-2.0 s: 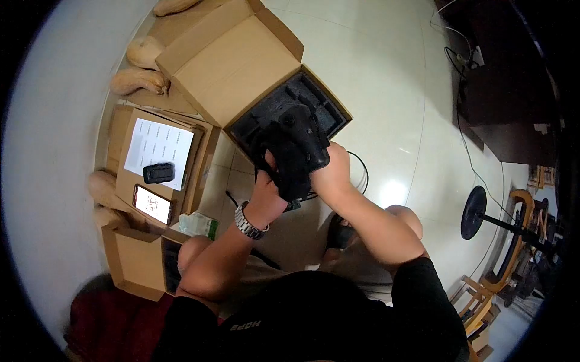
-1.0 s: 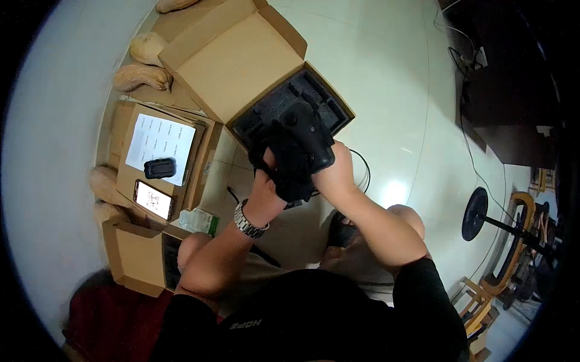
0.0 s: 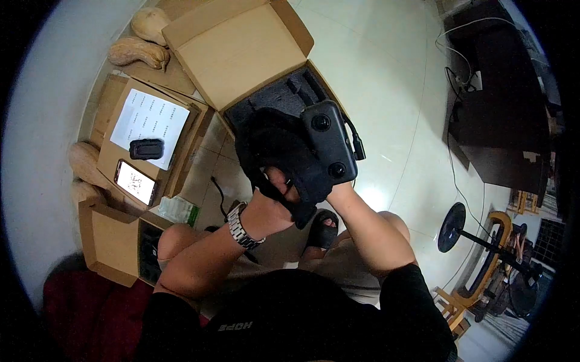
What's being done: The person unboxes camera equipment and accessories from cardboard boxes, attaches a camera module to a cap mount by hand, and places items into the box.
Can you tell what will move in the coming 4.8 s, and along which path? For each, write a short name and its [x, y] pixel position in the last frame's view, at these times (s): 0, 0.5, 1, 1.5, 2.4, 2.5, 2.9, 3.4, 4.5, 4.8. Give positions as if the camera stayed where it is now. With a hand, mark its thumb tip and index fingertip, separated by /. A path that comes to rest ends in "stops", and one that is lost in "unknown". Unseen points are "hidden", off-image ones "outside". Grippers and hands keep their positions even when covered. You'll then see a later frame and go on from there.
black cap with attached camera module: [295, 158] [295, 155] [342, 123] [341, 125] [356, 118] [355, 110] [361, 99] [350, 102] [415, 107] [377, 100]
left hand: [303, 205]/[315, 177] [308, 189]/[311, 161] [294, 166]/[292, 145] [254, 125]/[278, 112] [273, 141]/[276, 144] [263, 137]/[267, 140] [212, 123]/[220, 129] [220, 126]/[231, 132] [226, 124]/[235, 129] [229, 126]/[243, 129]
right hand: [295, 159]/[296, 133] [297, 160]/[296, 134] [388, 115]/[374, 105] [383, 118]/[371, 105] [412, 104]/[404, 93] [407, 105]/[399, 92] [390, 98]/[389, 86] [380, 79]/[374, 93] [446, 103]/[443, 93] [400, 89]/[396, 97]

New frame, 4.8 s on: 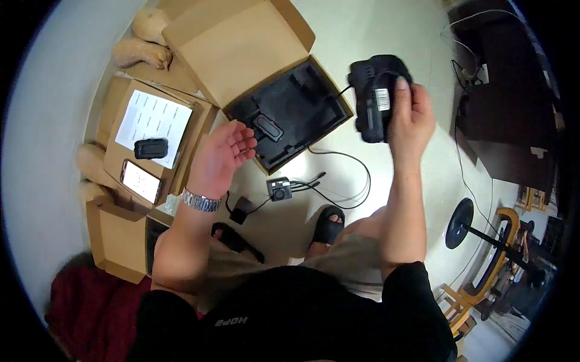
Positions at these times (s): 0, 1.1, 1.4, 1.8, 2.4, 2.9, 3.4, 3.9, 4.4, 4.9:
black cap with attached camera module: [377, 95] [278, 121] [269, 116] [267, 115] [266, 113] [265, 111] [265, 113] [267, 114] [266, 117] [268, 119]
left hand: [228, 125]/[243, 127] [259, 165]/[260, 127] [245, 153]/[244, 121] [232, 142]/[241, 118] [217, 142]/[232, 108] [231, 147]/[235, 106] [239, 153]/[236, 107] [241, 155]/[235, 109] [251, 160]/[239, 110] [257, 160]/[242, 114]
right hand: [400, 83]/[397, 92] [293, 129]/[308, 122] [283, 146]/[298, 125] [282, 149]/[295, 131] [282, 146]/[293, 129] [278, 145]/[291, 136] [278, 148]/[290, 139] [278, 148]/[292, 140] stops

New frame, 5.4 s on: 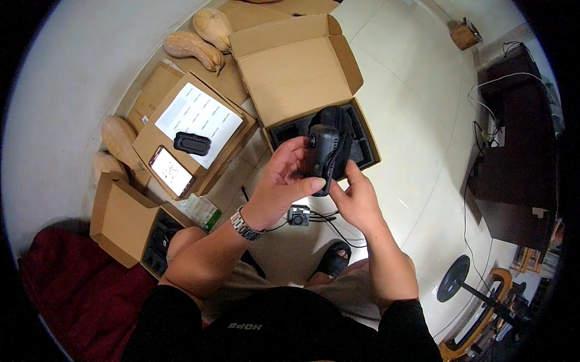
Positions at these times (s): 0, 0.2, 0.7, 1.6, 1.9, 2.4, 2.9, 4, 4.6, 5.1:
black cap with attached camera module: [328, 149] [328, 149] [329, 149] [328, 148] [328, 144] [325, 143] [328, 144] [321, 142] [319, 143] [347, 148]
left hand: [320, 181]/[312, 139] [319, 181]/[309, 139] [321, 182]/[311, 139] [318, 177]/[310, 140] [312, 169]/[309, 140] [303, 160]/[301, 139] [303, 162]/[303, 141] [299, 158]/[296, 140] [275, 158]/[283, 147] [287, 149]/[304, 149]
right hand: [326, 181]/[339, 174] [326, 180]/[339, 173] [326, 181]/[339, 174] [326, 182]/[339, 174] [327, 179]/[333, 164] [323, 177]/[330, 165] [328, 178]/[336, 165] [325, 172]/[329, 159] [327, 172]/[339, 153] [338, 173]/[345, 155]

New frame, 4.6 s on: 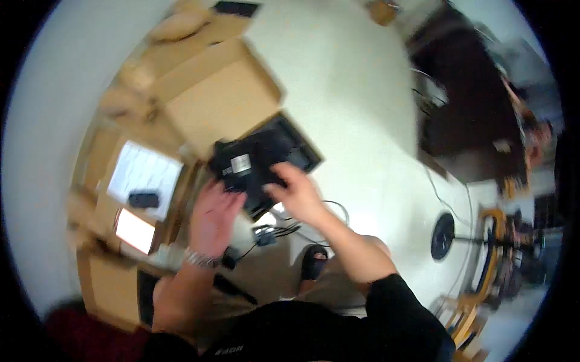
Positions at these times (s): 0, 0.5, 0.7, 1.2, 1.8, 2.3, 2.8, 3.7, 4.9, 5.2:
black cap with attached camera module: [252, 166] [279, 161] [280, 162] [284, 164] [277, 166] [279, 169] [277, 172] [273, 177] [266, 171] [268, 170]
left hand: [217, 191]/[222, 179] [225, 179]/[240, 175] [226, 178]/[242, 175] [228, 174]/[247, 176] [222, 172]/[245, 173] [223, 175]/[250, 173] [220, 179]/[248, 179] [250, 198]/[257, 183] [247, 193]/[253, 179] [252, 193]/[258, 178]
right hand: [268, 189]/[274, 168] [277, 186]/[279, 168] [278, 188]/[280, 171] [272, 196]/[278, 177] [268, 204]/[276, 174] [269, 205]/[275, 177] [270, 210]/[276, 182] [262, 220]/[272, 184] [264, 216]/[275, 193] [265, 215]/[275, 193]

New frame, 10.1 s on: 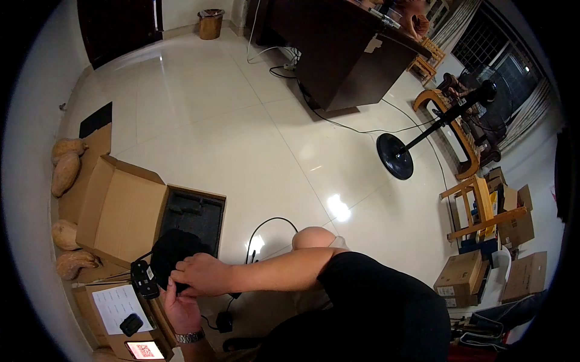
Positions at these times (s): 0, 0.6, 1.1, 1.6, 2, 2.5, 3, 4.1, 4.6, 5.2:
black cap with attached camera module: [169, 260] [169, 260] [168, 260] [163, 261] [152, 270] [156, 251] [192, 185] [193, 228] [193, 234] [190, 219]
left hand: [170, 281]/[165, 267] [169, 282]/[167, 267] [167, 280]/[167, 268] [160, 280]/[166, 272] [147, 284]/[146, 270] [153, 284]/[157, 273] [153, 288]/[159, 281] [146, 300]/[150, 294] [143, 300]/[147, 296] [140, 298]/[145, 295]
right hand: [189, 296]/[181, 278] [189, 295]/[180, 278] [189, 296]/[179, 277] [186, 293]/[173, 271] [192, 275]/[169, 249] [183, 229]/[175, 219] [202, 170]/[201, 160] [204, 225]/[200, 212] [201, 228]/[196, 215] [199, 231]/[191, 218]

